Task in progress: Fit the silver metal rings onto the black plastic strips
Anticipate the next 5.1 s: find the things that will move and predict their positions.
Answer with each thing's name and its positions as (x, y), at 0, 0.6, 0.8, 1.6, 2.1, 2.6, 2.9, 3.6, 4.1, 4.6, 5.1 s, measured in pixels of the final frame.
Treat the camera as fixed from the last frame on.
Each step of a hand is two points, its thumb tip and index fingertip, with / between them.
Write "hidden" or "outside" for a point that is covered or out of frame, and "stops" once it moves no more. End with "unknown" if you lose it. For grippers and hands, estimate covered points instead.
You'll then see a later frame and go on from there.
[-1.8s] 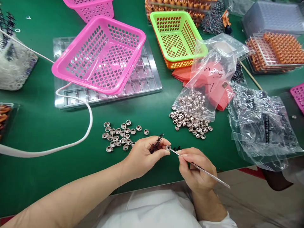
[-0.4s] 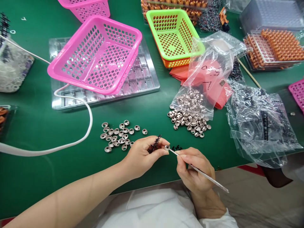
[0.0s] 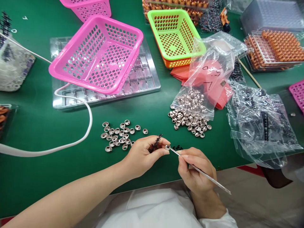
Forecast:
metal tweezers: (200, 170) (199, 168) (199, 169) (195, 173) (194, 175) (196, 172) (195, 166) (197, 169) (198, 169) (195, 168) (193, 170)
right hand: (180, 159)/(183, 160) (179, 158)/(181, 158) (179, 158)/(182, 158) (178, 158)/(178, 160) (177, 160)/(177, 161) (178, 159)/(179, 160) (177, 156)/(178, 157) (178, 157)/(180, 158) (179, 158)/(181, 160) (177, 158)/(178, 158) (176, 159)/(175, 159)

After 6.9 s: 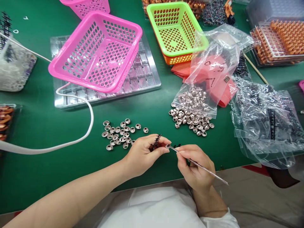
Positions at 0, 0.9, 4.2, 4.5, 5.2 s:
metal tweezers: (199, 165) (220, 182) hidden (192, 185) (194, 187)
black plastic strip: (155, 142) (155, 141) (154, 155) (155, 150) (156, 153)
silver metal ring: (168, 146) (169, 146) (170, 163) (170, 158) (172, 160)
left hand: (167, 148)/(170, 146) (170, 149)/(172, 143) (170, 164)/(174, 165) (172, 161)/(173, 162) (172, 162)/(174, 162)
right hand: (179, 155)/(179, 156) (213, 171)/(198, 163) unknown

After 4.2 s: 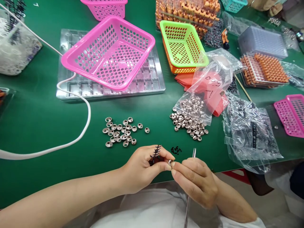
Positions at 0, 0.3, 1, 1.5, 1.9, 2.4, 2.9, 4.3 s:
metal tweezers: hidden (189, 183) (191, 185) (189, 187) (186, 183) (207, 180) (213, 173) hidden
black plastic strip: (155, 155) (156, 150) (157, 153) (158, 155) (159, 153) (136, 127) hidden (173, 140)
left hand: (170, 164)/(173, 165) (172, 161)/(173, 161) (171, 162)/(173, 162) (170, 162)/(173, 163) (169, 161)/(172, 163) (146, 130)/(147, 130) (139, 138)/(141, 122) (167, 144)/(171, 136)

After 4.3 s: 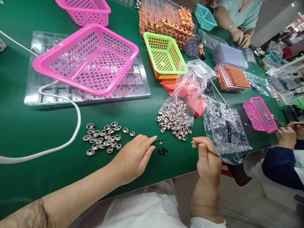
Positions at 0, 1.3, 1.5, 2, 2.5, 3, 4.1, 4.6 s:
metal tweezers: hidden (164, 164) (163, 163) (165, 165) (165, 166) (196, 162) (187, 146) (190, 147)
black plastic strip: (159, 142) (159, 147) (159, 146) (157, 151) (157, 153) (159, 146) (155, 144) (150, 143)
left hand: (153, 146)/(158, 138) (155, 153)/(160, 145) (155, 152)/(160, 145) (157, 155)/(161, 153) (157, 158)/(161, 158) (150, 147)/(154, 146) (147, 147)/(150, 146) (151, 144)/(153, 143)
right hand: (200, 145)/(193, 141) (160, 156)/(159, 156) (159, 155)/(158, 155) (159, 158)/(157, 157) (159, 161)/(156, 159) (210, 163)/(187, 150) (180, 145)/(180, 140) (183, 145)/(184, 142)

